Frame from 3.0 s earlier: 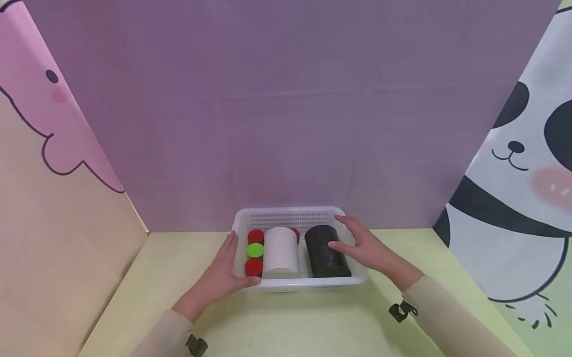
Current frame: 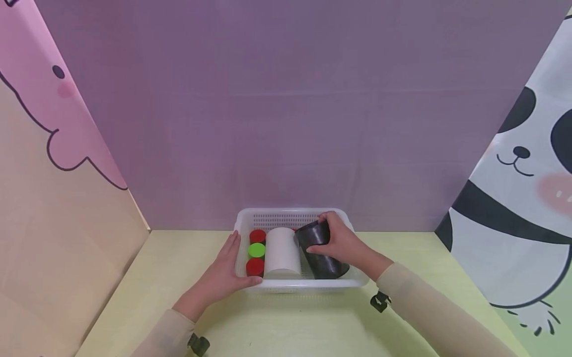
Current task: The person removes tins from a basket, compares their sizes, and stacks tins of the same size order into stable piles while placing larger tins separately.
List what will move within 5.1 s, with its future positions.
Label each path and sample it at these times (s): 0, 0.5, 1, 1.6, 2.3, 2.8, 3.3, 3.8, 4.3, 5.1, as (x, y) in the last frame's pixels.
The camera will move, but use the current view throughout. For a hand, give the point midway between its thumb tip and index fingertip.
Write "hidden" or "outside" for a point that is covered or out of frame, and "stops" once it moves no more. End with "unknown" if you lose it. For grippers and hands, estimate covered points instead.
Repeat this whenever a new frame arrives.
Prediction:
large black tin: (322, 250) (323, 252) (321, 252) (324, 243) (335, 230) (346, 220) (361, 213) (374, 213) (379, 211) (371, 216)
right hand: (324, 233) (326, 234) (323, 234) (333, 223) (348, 211) (362, 203) (377, 198) (388, 199) (394, 198) (385, 206)

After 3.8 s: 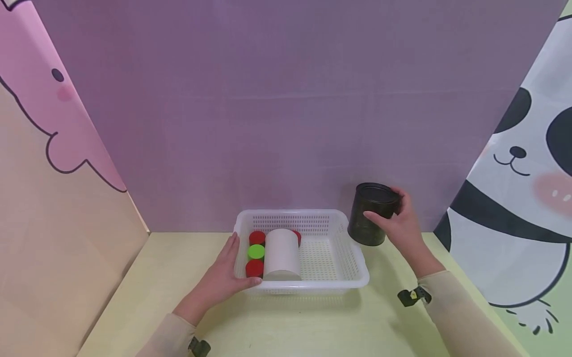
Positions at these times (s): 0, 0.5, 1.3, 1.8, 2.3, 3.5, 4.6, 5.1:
large black tin: (373, 213) (377, 211) (370, 216) (369, 220) (368, 222) stops
right hand: (387, 199) (392, 199) (383, 206) (381, 210) (379, 213) (377, 219) (382, 222) (377, 216)

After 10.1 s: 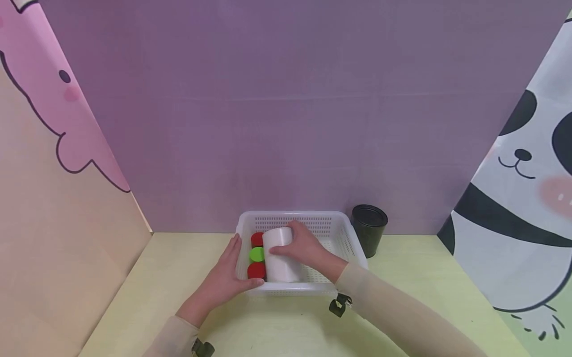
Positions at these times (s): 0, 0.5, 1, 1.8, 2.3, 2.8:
large white tin: (282, 255) (284, 254) (286, 253) (291, 250) (296, 244) (307, 238)
right hand: (289, 237) (292, 236) (294, 235) (301, 229) (307, 225) (320, 219)

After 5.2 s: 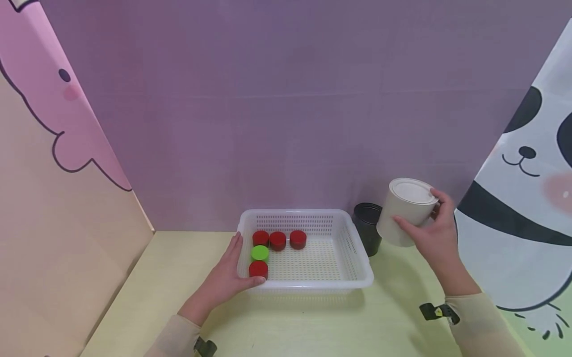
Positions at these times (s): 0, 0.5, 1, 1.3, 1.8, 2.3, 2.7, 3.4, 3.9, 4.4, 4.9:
large white tin: (405, 212) (419, 210) (419, 212) (416, 214) (411, 218) (406, 226) (404, 229) stops
right hand: (419, 203) (433, 201) (432, 203) (428, 206) (423, 211) (419, 218) stops

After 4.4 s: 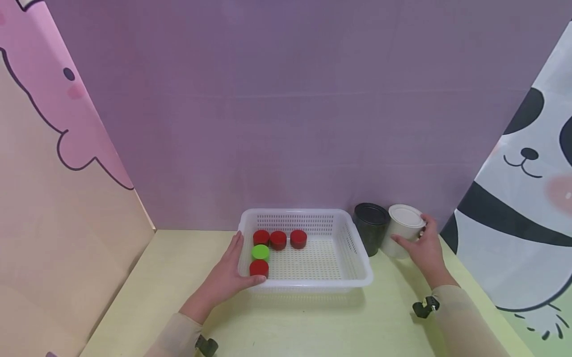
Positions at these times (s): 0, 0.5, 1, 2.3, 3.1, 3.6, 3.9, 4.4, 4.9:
right hand: (414, 224) (418, 222) (415, 216) (340, 213) (310, 221) (307, 227) (307, 232) (306, 235) (306, 237)

